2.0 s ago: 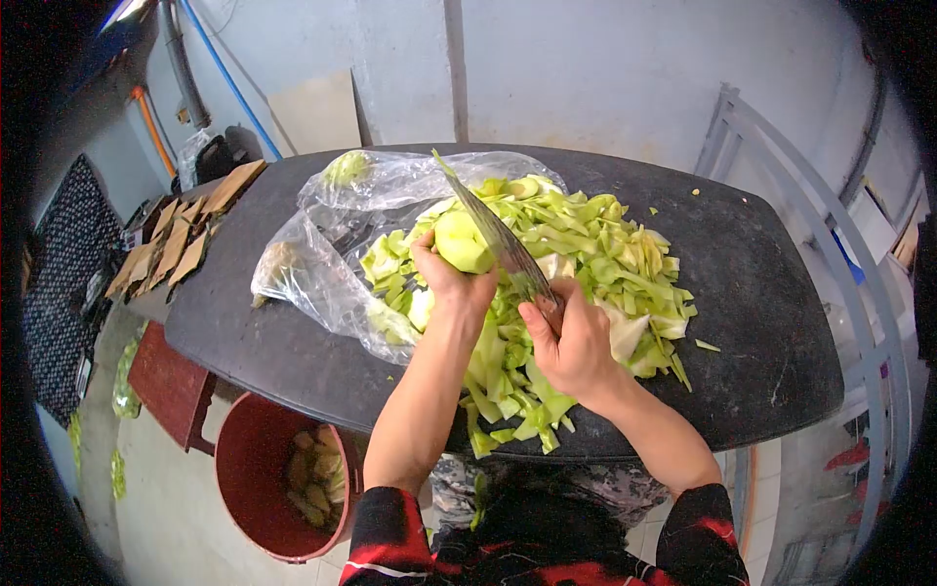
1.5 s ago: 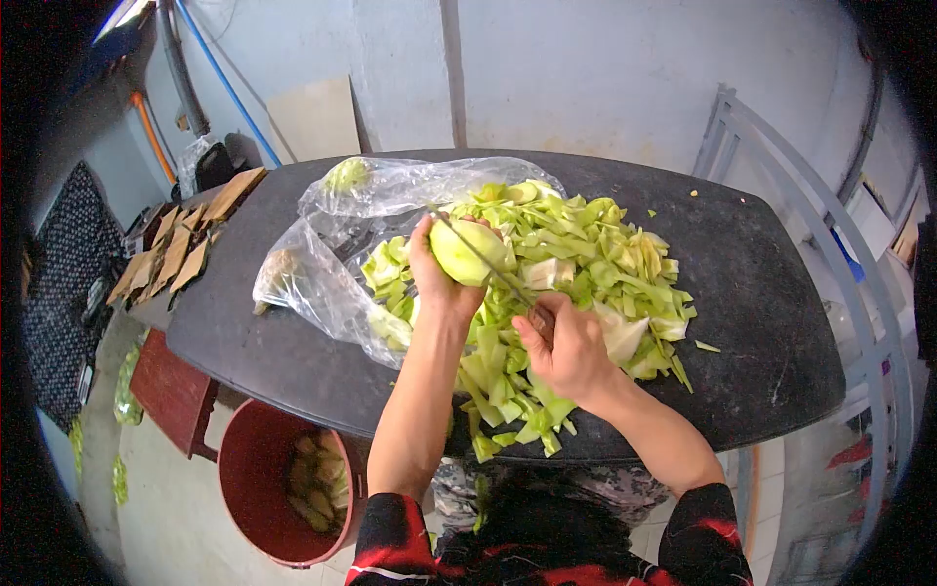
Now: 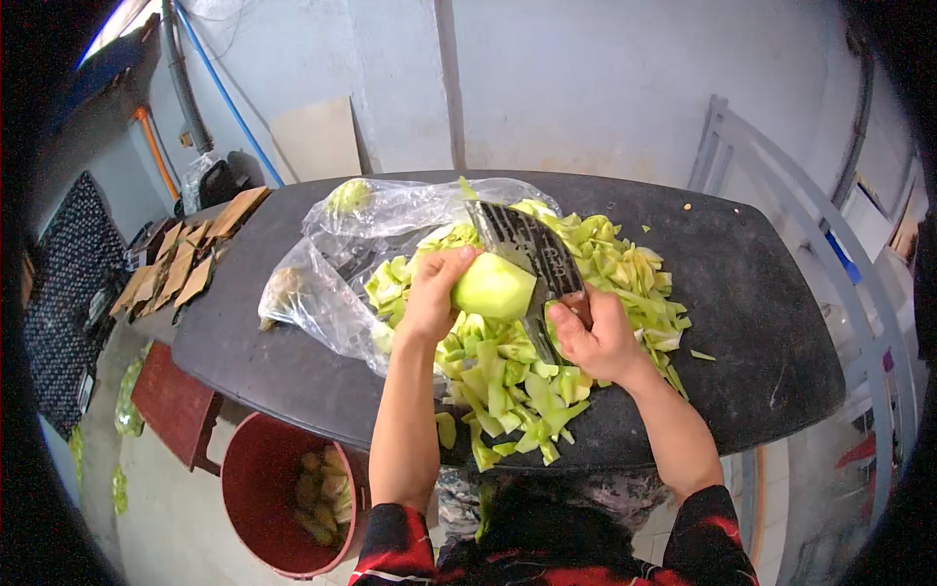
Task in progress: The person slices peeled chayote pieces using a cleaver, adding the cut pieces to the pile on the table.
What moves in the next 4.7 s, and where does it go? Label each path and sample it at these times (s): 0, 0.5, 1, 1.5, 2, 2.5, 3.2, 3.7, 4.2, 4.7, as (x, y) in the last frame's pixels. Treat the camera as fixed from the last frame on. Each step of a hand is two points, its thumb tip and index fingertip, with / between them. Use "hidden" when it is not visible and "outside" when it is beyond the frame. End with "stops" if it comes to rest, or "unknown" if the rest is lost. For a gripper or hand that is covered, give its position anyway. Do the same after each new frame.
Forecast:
cleaver with wooden handle: (533, 264) (556, 250) (517, 271) (498, 294) (496, 313) (496, 297) (487, 315) (511, 294) (495, 308) (498, 264)
peeled green chayote: (492, 287) (517, 275) (482, 293) (477, 304) (485, 310) (490, 309) (497, 316) (512, 303) (497, 311) (498, 267)
left hand: (463, 248)/(482, 254) (493, 258)/(508, 263) (434, 242)/(460, 258) (393, 243)/(453, 267) (396, 252)/(460, 274) (408, 241)/(462, 264) (428, 244)/(471, 271) (455, 246)/(497, 266) (423, 248)/(486, 275) (442, 244)/(493, 238)
right hand: (549, 310)/(558, 313) (570, 288)/(575, 312) (533, 327)/(545, 332) (525, 347)/(535, 334) (511, 353)/(525, 338) (508, 348)/(521, 313) (510, 359)/(525, 328) (521, 345)/(536, 317) (514, 350)/(530, 327) (503, 306)/(523, 304)

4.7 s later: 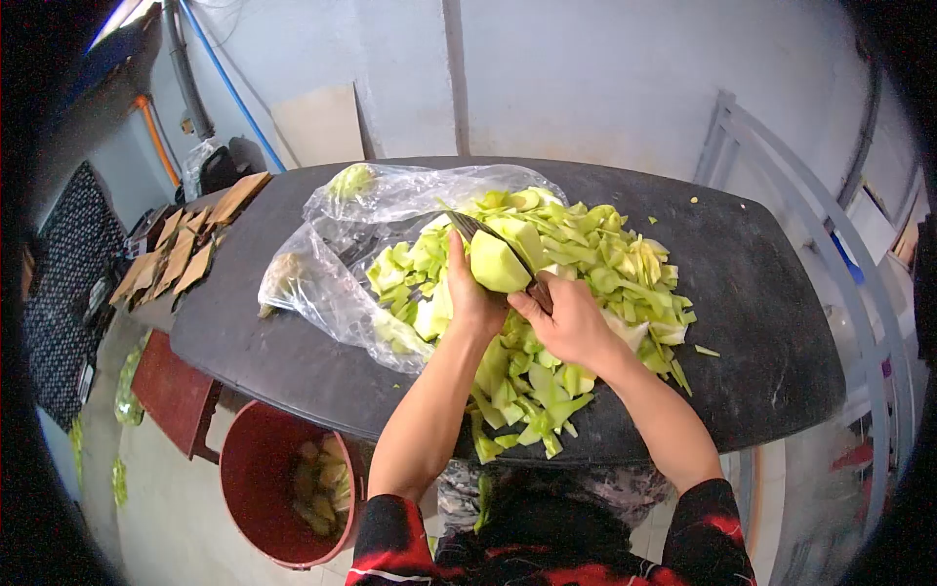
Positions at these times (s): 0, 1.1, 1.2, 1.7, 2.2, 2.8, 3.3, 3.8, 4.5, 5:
cleaver with wooden handle: (505, 252) (442, 235) (458, 250) (508, 220) (495, 208) (492, 203) (498, 202) (522, 188) (554, 209) (540, 284)
peeled green chayote: (504, 255) (436, 231) (429, 238) (462, 248) (463, 241) (457, 239) (466, 241) (443, 249) (401, 242) (458, 251)
left hand: (447, 231)/(499, 225) (406, 225)/(448, 217) (385, 220)/(441, 208) (454, 242)/(471, 228) (456, 242)/(466, 228) (442, 227)/(465, 224) (443, 225)/(465, 221) (428, 226)/(442, 223) (373, 238)/(400, 214) (424, 228)/(462, 209)
right hand: (510, 296)/(530, 293) (462, 266)/(489, 262) (473, 268)/(494, 250) (515, 247)/(522, 243) (514, 228)/(524, 230) (507, 227)/(512, 230) (516, 222)/(522, 229) (556, 200)/(557, 196) (568, 245)/(589, 250) (569, 305)/(580, 320)

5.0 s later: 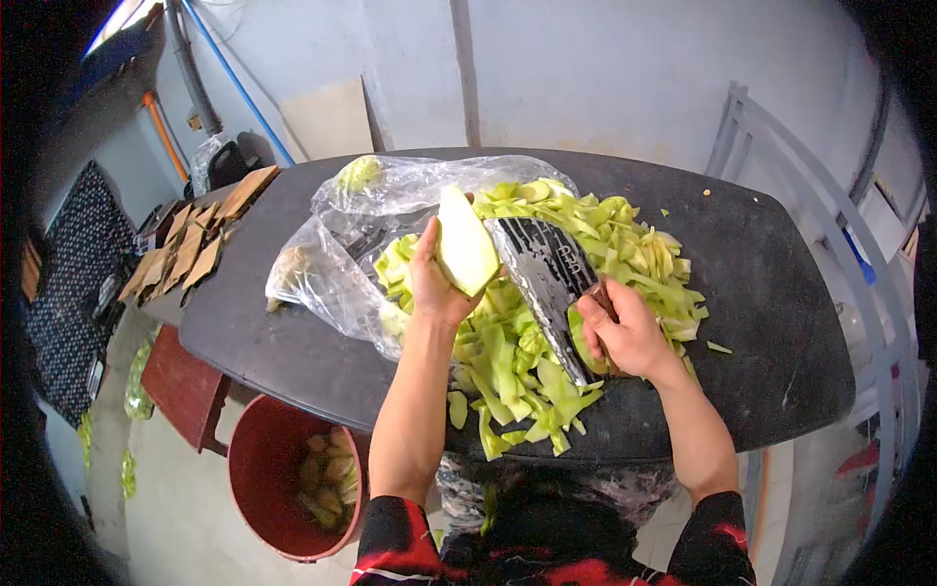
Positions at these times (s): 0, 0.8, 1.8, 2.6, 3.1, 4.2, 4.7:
cleaver with wooden handle: (549, 278) (558, 274) (560, 261) (561, 296) (474, 312) (573, 230) (547, 272)
peeled green chayote: (466, 243) (473, 244) (521, 268) (454, 250) (439, 253) (470, 242) (466, 244)
left hand: (430, 221)/(469, 200) (434, 218)/(472, 198) (477, 239)/(517, 228) (401, 241)/(440, 206) (386, 262)/(411, 223) (427, 222)/(465, 204) (419, 216)/(460, 192)
right hand: (579, 300)/(589, 315) (585, 300)/(597, 316) (575, 291)/(591, 310) (560, 316)/(569, 300) (527, 353)/(524, 329) (579, 261)/(597, 275) (576, 284)/(583, 311)

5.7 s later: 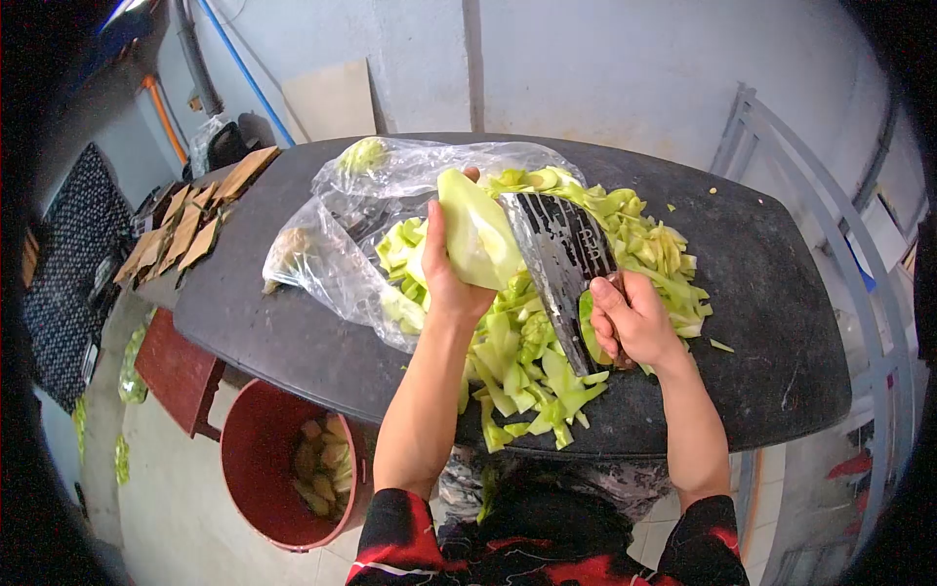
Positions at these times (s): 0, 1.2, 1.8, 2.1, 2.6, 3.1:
cleaver with wooden handle: (564, 261) (574, 252) (581, 230) (580, 231) (492, 298) (498, 286)
peeled green chayote: (477, 233) (502, 244) (537, 255) (538, 261) (469, 242) (488, 238)
left hand: (425, 204)/(468, 174) (454, 209)/(500, 181) (487, 219)/(544, 218) (490, 210)/(540, 214) (404, 243)/(446, 200) (416, 246)/(471, 208)
right hand: (592, 283)/(604, 311) (601, 275)/(613, 319) (603, 257)/(610, 306) (610, 258)/(613, 291) (540, 342)/(553, 334) (545, 335)/(559, 328)

